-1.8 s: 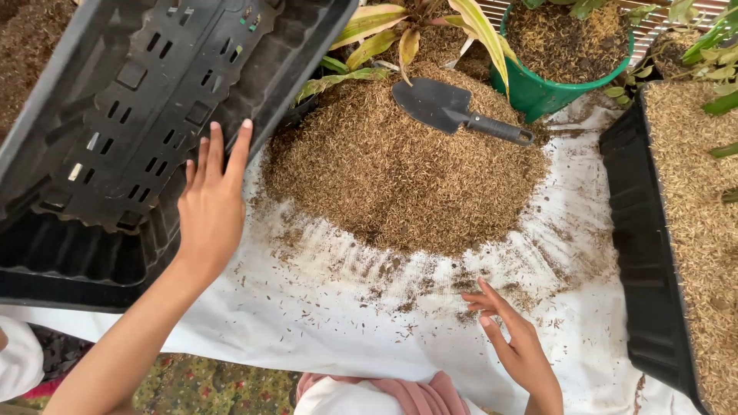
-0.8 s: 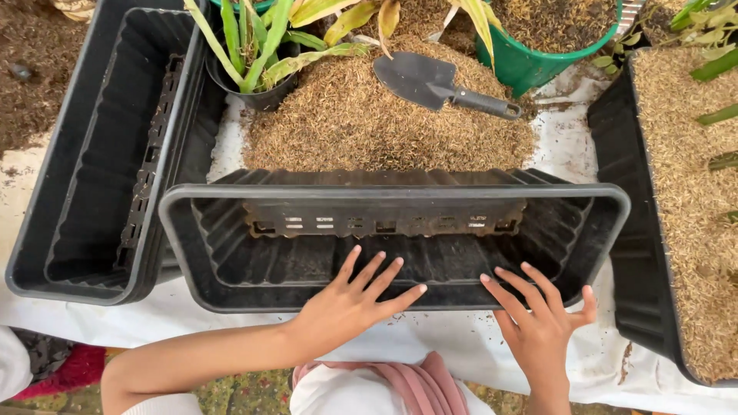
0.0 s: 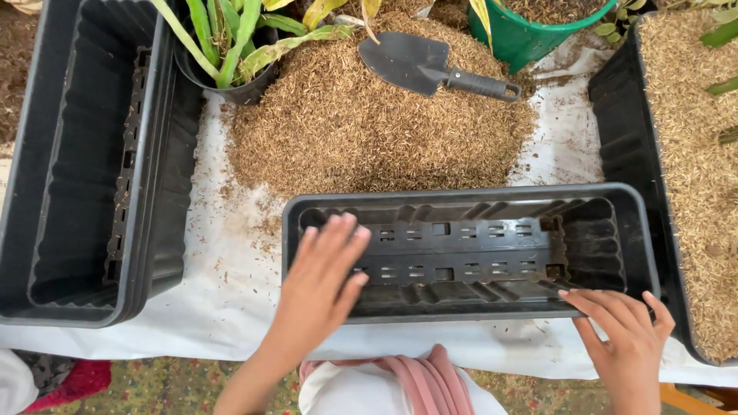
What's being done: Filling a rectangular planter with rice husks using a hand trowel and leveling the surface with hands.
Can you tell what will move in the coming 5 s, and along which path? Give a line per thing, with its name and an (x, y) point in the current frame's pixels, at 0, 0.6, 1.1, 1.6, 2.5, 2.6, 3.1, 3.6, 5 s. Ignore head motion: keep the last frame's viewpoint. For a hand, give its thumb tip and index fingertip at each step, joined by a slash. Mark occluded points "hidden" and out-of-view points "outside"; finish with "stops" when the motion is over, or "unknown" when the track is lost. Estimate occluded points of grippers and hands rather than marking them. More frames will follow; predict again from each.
dark gray hand trowel: (431, 70) (431, 70) (459, 44) (569, 49) (490, 73) (487, 69) (469, 72) (469, 76) (488, 75)
left hand: (365, 275)/(363, 230) (296, 227)/(289, 184) (298, 222)/(288, 184) (313, 198)/(298, 160) (295, 206)/(301, 169) (295, 206)/(299, 167) (304, 200)/(312, 158) (314, 191)/(317, 156) (332, 194)/(348, 171)
right hand: (573, 317)/(565, 294) (489, 142)/(490, 100) (499, 57)/(508, 36) (588, 54)/(606, 28) (504, 81)/(508, 72) (502, 76)/(508, 65) (480, 84)/(481, 72) (470, 86)/(469, 76) (503, 83)/(502, 70)

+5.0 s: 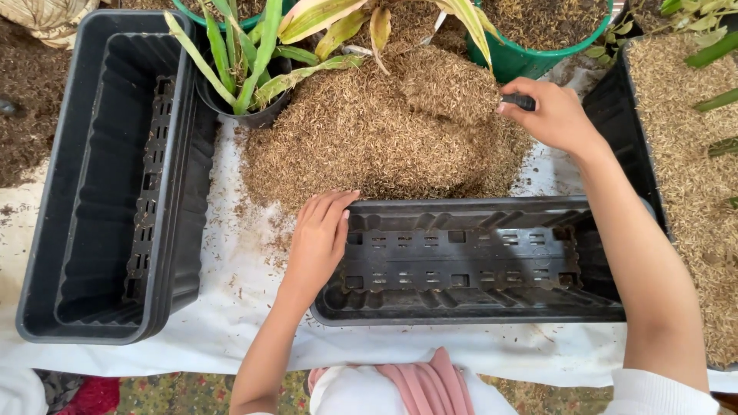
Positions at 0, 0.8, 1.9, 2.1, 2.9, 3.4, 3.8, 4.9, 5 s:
black rectangular planter: (479, 261) (482, 265) (449, 263) (439, 261) stops
dark gray hand trowel: (490, 98) (465, 218) (534, 185) (587, 127) (545, 136) (521, 135) (519, 134) (535, 120) (533, 126)
left hand: (346, 213)/(361, 191) (334, 221)/(346, 187) (294, 220)/(302, 194) (284, 220)/(296, 193) (323, 217)/(336, 200) (328, 209)/(331, 208) (335, 210)/(346, 207) (352, 209)/(366, 199) (352, 209)/(365, 199)
right hand: (505, 105)/(503, 93) (479, 230)/(477, 206) (569, 194)/(577, 167) (616, 137)/(629, 119) (567, 145)/(578, 132) (521, 145)/(522, 134) (517, 140)/(517, 130) (552, 135)/(556, 117) (548, 141)/(550, 122)

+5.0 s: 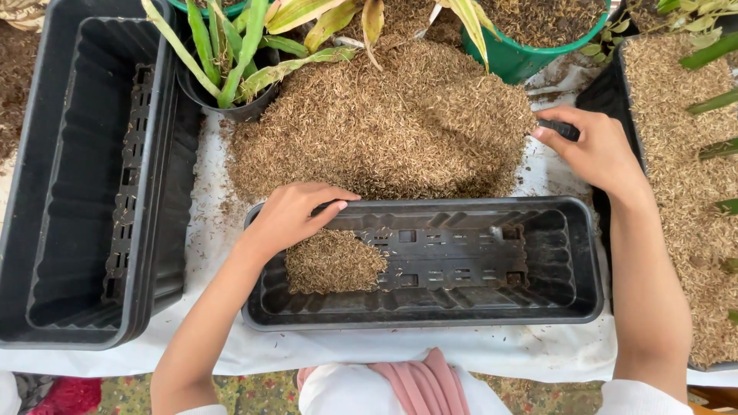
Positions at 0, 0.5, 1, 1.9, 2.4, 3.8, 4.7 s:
black rectangular planter: (423, 262) (422, 261) (422, 260) (417, 260) (405, 266) stops
dark gray hand trowel: (525, 121) (473, 219) (449, 247) (585, 157) (558, 182) (534, 133) (530, 223)
left hand: (339, 206)/(352, 196) (338, 200)/(339, 199) (340, 203)/(343, 202) (335, 208)/(334, 201) (321, 212)/(321, 200) stops
right hand: (540, 137)/(542, 118) (491, 233)/(487, 209) (464, 250)/(464, 236) (612, 182)/(632, 170) (569, 205)/(580, 192) (544, 148)/(553, 132) (549, 236)/(550, 214)

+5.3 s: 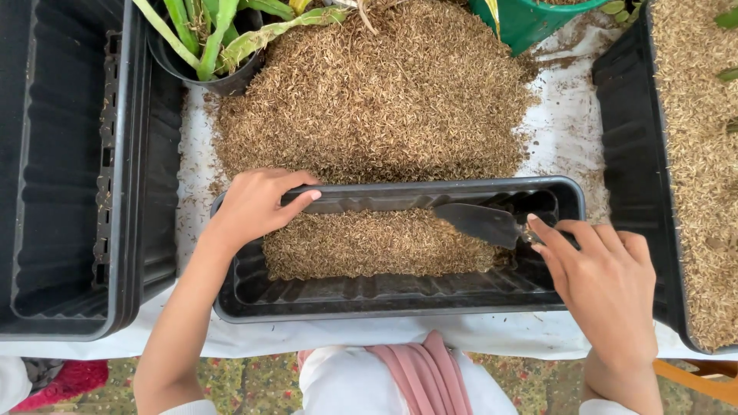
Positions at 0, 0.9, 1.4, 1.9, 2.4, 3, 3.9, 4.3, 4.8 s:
dark gray hand trowel: (513, 231) (569, 137) (564, 92) (505, 125) (529, 116) (549, 109) (484, 243) (445, 239) (547, 252)
right hand: (541, 243)/(537, 215) (595, 165)/(606, 140) (572, 131)/(581, 110) (506, 131)/(506, 115) (538, 122)/(536, 105) (575, 132)/(572, 106) (525, 258)/(509, 227) (488, 262)/(476, 228) (594, 274)/(587, 243)

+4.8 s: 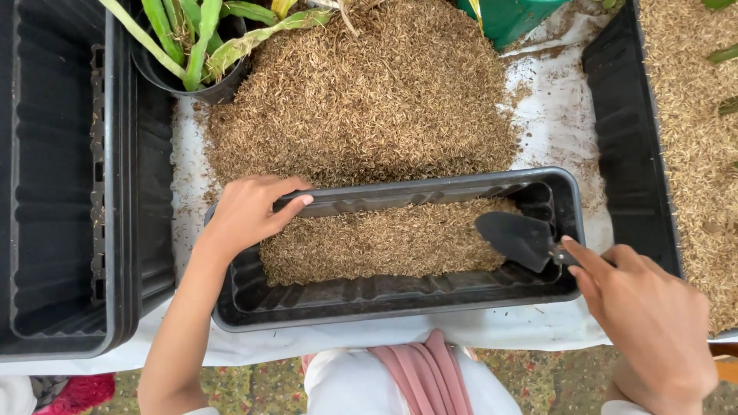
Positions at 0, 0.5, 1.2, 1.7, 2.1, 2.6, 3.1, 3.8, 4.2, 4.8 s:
dark gray hand trowel: (542, 248) (534, 246) (590, 154) (523, 96) (494, 95) (488, 98) (517, 93) (536, 98) (460, 201) (371, 243)
left hand: (304, 198)/(304, 189) (303, 198)/(303, 188) (301, 199)/(302, 188) (303, 199)/(307, 190) (303, 198)/(307, 191) (303, 197)/(309, 193) (304, 198)/(309, 190) (311, 196)/(309, 188) (300, 179)/(311, 179) (304, 185)/(313, 181)
right hand: (590, 267)/(581, 237) (578, 262)/(561, 234) (623, 197)/(635, 167) (542, 120)/(543, 104) (508, 97)/(498, 86) (493, 105)/(489, 91) (526, 102)/(523, 84) (561, 117)/(558, 94) (489, 222)/(482, 189) (399, 255)/(396, 236)

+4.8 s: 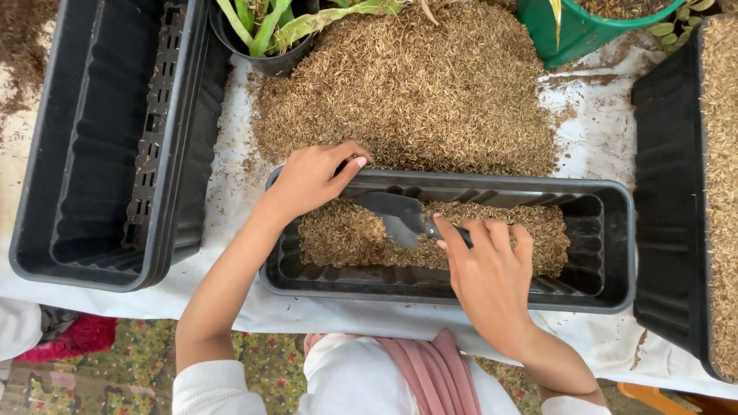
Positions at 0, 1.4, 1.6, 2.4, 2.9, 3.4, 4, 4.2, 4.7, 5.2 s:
black rectangular planter: (447, 240) (448, 234) (447, 235) (441, 239) (424, 238) (425, 237) (429, 238) (433, 238) stops
dark gray hand trowel: (415, 224) (443, 240) (515, 243) (626, 231) (624, 145) (555, 159) (567, 133) (576, 121) (579, 129) (430, 237)
left hand: (357, 159)/(365, 158) (356, 158)/(360, 158) (356, 160)/(360, 160) (357, 180)/(373, 162) (340, 179)/(351, 165) (339, 176)/(357, 165) (344, 177)/(363, 166) (347, 178)/(367, 168) (352, 175)/(367, 162) (350, 165)/(366, 164)
right hand: (441, 239)/(440, 221) (484, 249)/(475, 227) (563, 256)/(558, 232) (677, 270)/(679, 239) (637, 178)/(652, 161) (560, 170)/(561, 156) (564, 141)/(571, 126) (584, 135)/(590, 118) (590, 154)/(601, 129) (457, 247)/(446, 225)

